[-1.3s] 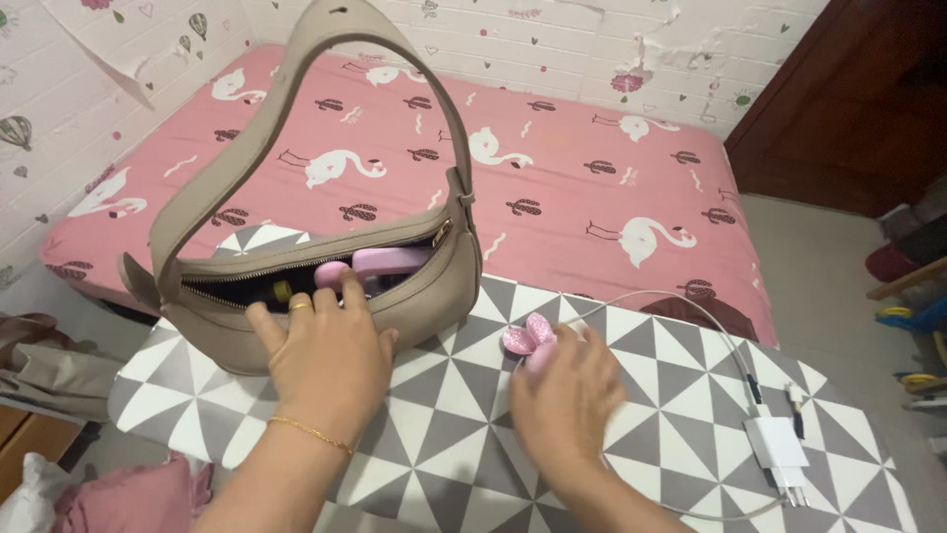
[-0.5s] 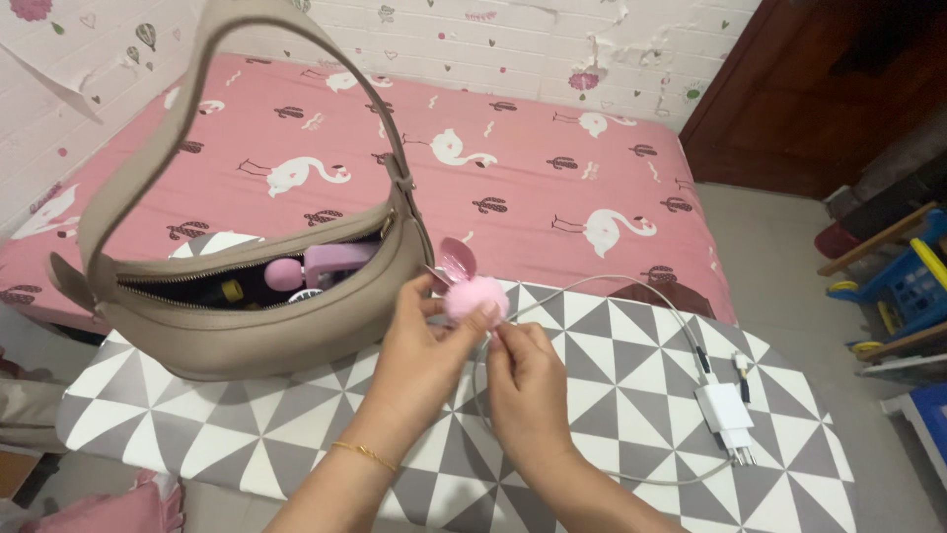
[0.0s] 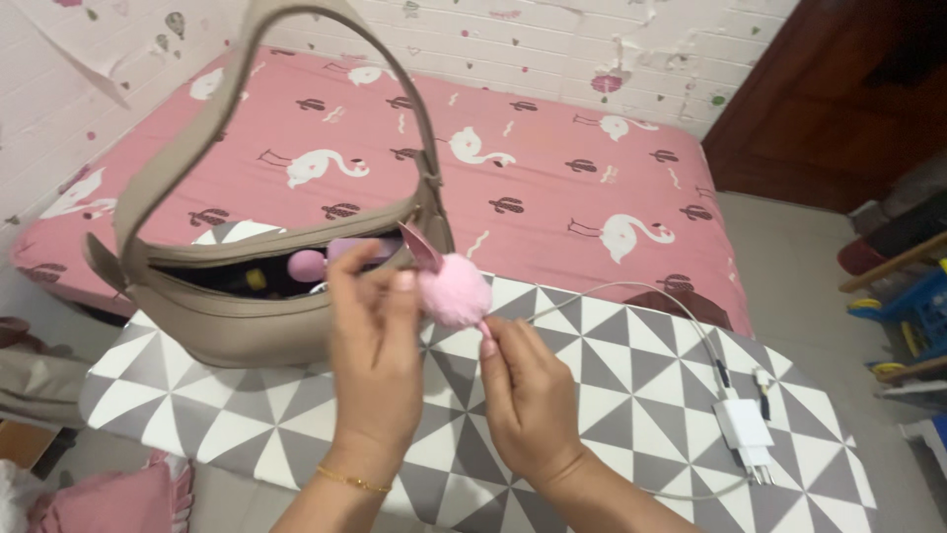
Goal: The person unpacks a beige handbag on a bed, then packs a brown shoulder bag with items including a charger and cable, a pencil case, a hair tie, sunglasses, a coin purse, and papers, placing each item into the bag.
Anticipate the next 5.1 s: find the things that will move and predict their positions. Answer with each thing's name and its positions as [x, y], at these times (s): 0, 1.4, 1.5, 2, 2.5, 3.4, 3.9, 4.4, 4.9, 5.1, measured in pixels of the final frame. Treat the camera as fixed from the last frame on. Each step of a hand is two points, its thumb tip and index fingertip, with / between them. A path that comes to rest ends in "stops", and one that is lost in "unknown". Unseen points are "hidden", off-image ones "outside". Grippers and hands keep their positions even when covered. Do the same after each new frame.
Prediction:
pink pom-pom pen with bunny ears: [468, 306] [284, 297] [321, 291] [359, 277] [345, 289] [316, 313] hidden hidden hidden hidden
beige handbag: [274, 303] [278, 283] [284, 277] [263, 287] [257, 293] [501, 290] stops
white charger with cable: [743, 426] [743, 426] [743, 426] [743, 426] [743, 426] [743, 426] [743, 426] [742, 410] [728, 399] [699, 392]
left hand: [406, 281]/[388, 251] [328, 328]/[328, 313] [339, 325]/[330, 306] [381, 319]/[376, 300] [376, 324]/[359, 285] [622, 341]/[615, 265] [658, 425]/[658, 353] [644, 513]/[650, 407] [631, 495]/[667, 363] [603, 431]/[636, 332]
right hand: [489, 338]/[479, 322] [330, 312]/[313, 289] [336, 291]/[325, 273] [379, 275]/[365, 274] [378, 285]/[349, 262] [613, 344]/[654, 284] [687, 430]/[736, 385] [679, 435]/[706, 395] [647, 412]/[670, 381] [618, 406]/[617, 372]

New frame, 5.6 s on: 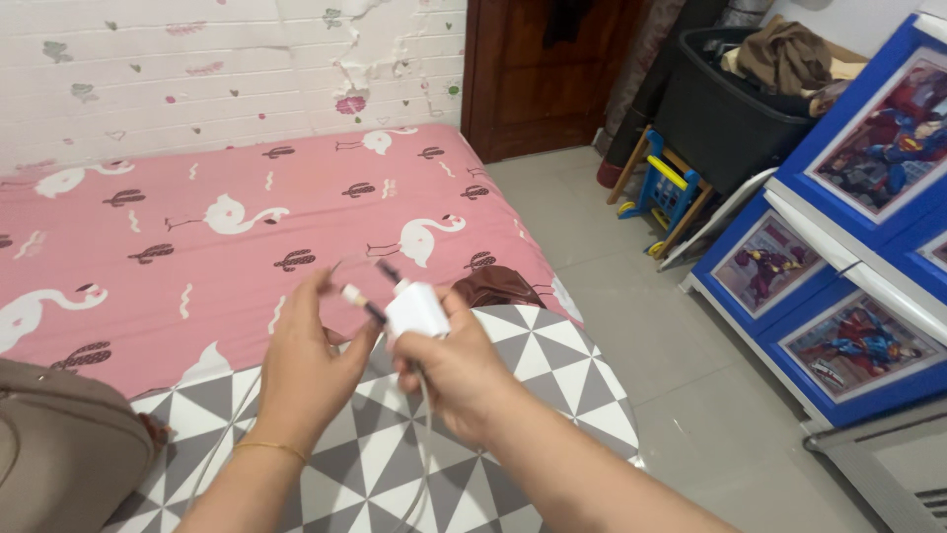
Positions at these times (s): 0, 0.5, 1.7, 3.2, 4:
beige handbag: [67, 452] [67, 452] [67, 452] outside outside
white charger with cable: [416, 312] [447, 285] [417, 274] [245, 304] outside
left hand: [377, 328]/[328, 272] [456, 432]/[444, 425] [174, 237]/[162, 245] [52, 386]/[63, 394] [67, 447]/[62, 390]
right hand: [395, 350]/[407, 297] [423, 304]/[444, 271] [409, 267]/[395, 259] [220, 308]/[242, 266] outside

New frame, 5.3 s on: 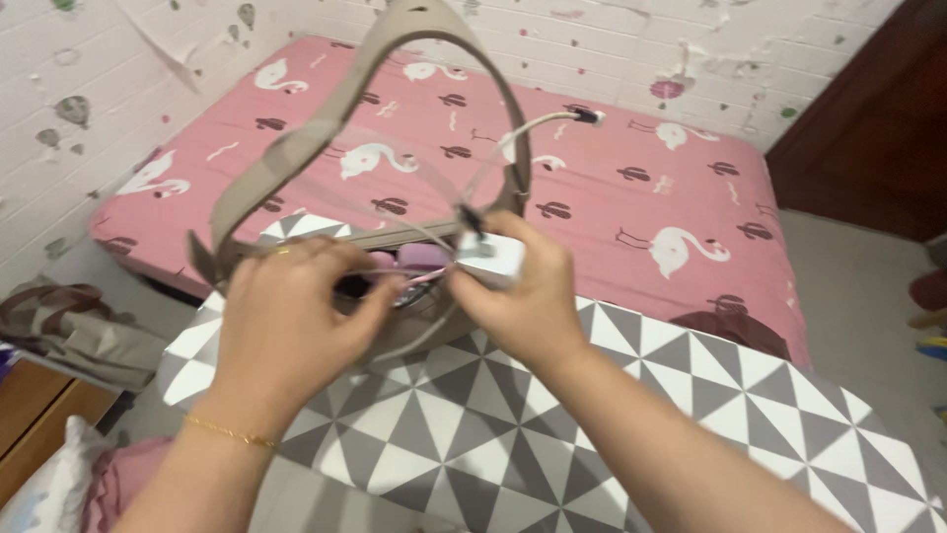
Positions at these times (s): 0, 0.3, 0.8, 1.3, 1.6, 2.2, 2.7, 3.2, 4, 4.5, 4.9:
beige handbag: [377, 303] [338, 298] [318, 312] [313, 305] [344, 305] [373, 289] [371, 283] [375, 284] [382, 284] [368, 293] [378, 293]
white charger with cable: [490, 258] [586, 331] [684, 458] [535, 363] stops
left hand: [393, 288]/[366, 267] [425, 295]/[405, 265] [440, 269]/[428, 258] [411, 274]/[394, 251] [398, 289]/[374, 267] [492, 227]/[504, 243] [493, 220]/[488, 238] [438, 238]/[423, 251] [307, 250]/[295, 244] [230, 228]/[152, 218] [254, 227]/[247, 229]
right hand: [452, 270]/[468, 242] [545, 339]/[555, 323] [646, 471]/[683, 404] [458, 280]/[450, 259] [418, 289]/[427, 257] [497, 227]/[482, 184] [497, 190]/[510, 217] [505, 184]/[520, 229] [497, 184]/[517, 204] [480, 179]/[497, 194] [473, 172]/[505, 199]

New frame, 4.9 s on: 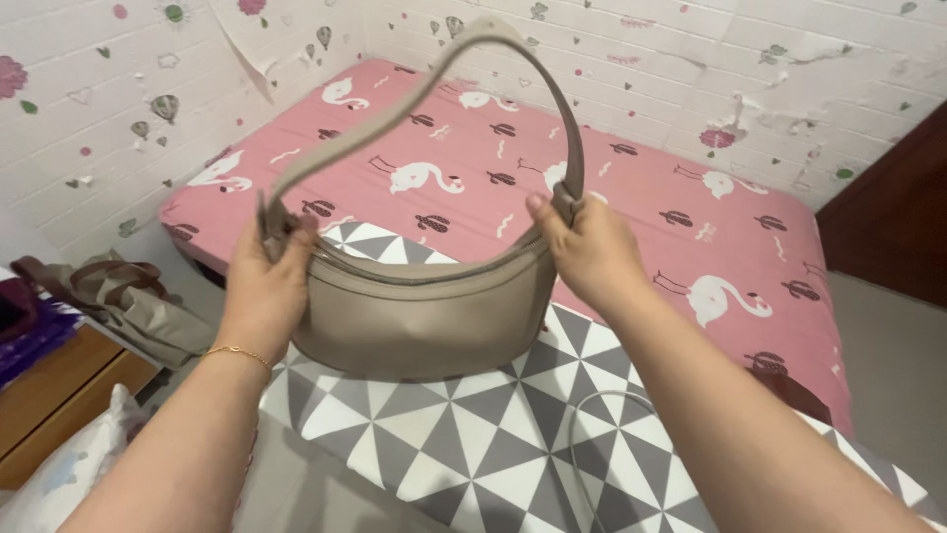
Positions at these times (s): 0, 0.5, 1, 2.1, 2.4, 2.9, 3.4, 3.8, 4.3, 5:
beige handbag: [419, 308] [405, 316] [434, 310] [672, 270] [650, 296] [597, 300] [563, 306] stops
left hand: [309, 227]/[301, 227] [289, 219]/[278, 221] [316, 183]/[312, 198] [632, 340]/[609, 278] [631, 352]/[614, 294] [633, 352]/[625, 299] [635, 341]/[628, 291] [634, 339]/[622, 299] [631, 345]/[624, 307] [693, 387]/[687, 335]
right hand: [529, 202]/[555, 232] [512, 261]/[530, 232] [612, 188]/[574, 233] [799, 193]/[781, 198] [737, 223]/[730, 230] [636, 254]/[637, 258] [638, 272]/[639, 280] [653, 273]/[649, 286] [628, 292]/[637, 290] [725, 361]/[752, 336]

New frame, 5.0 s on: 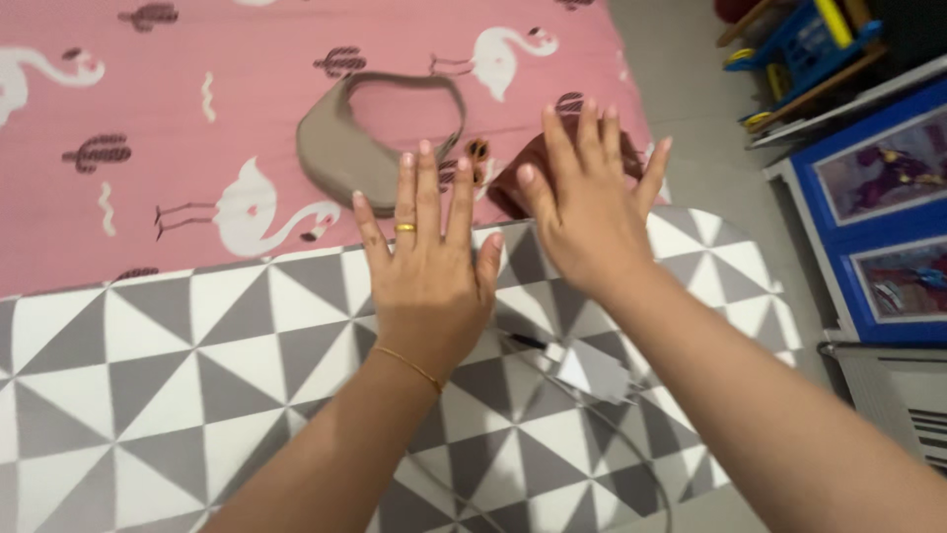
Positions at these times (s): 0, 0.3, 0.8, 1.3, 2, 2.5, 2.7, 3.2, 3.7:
brown leather shoulder bag: [540, 170] [540, 170] [540, 170] [540, 170] [540, 170] [540, 170] [540, 170] [568, 186] [603, 169]
left hand: [494, 235]/[460, 162] [608, 249]/[577, 161] [664, 232]/[628, 149] [656, 184]/[617, 104] [709, 144]/[660, 94] [619, 179]/[572, 155] [572, 177]/[532, 169] [523, 177]/[496, 171] unknown
right hand: [526, 171]/[552, 110] [615, 204]/[646, 134] [696, 203]/[717, 120] [685, 113]/[711, 39] [692, 123]/[690, 77] [666, 158]/[665, 118] [658, 171]/[654, 132] [637, 198]/[637, 143] [652, 192]/[637, 149]

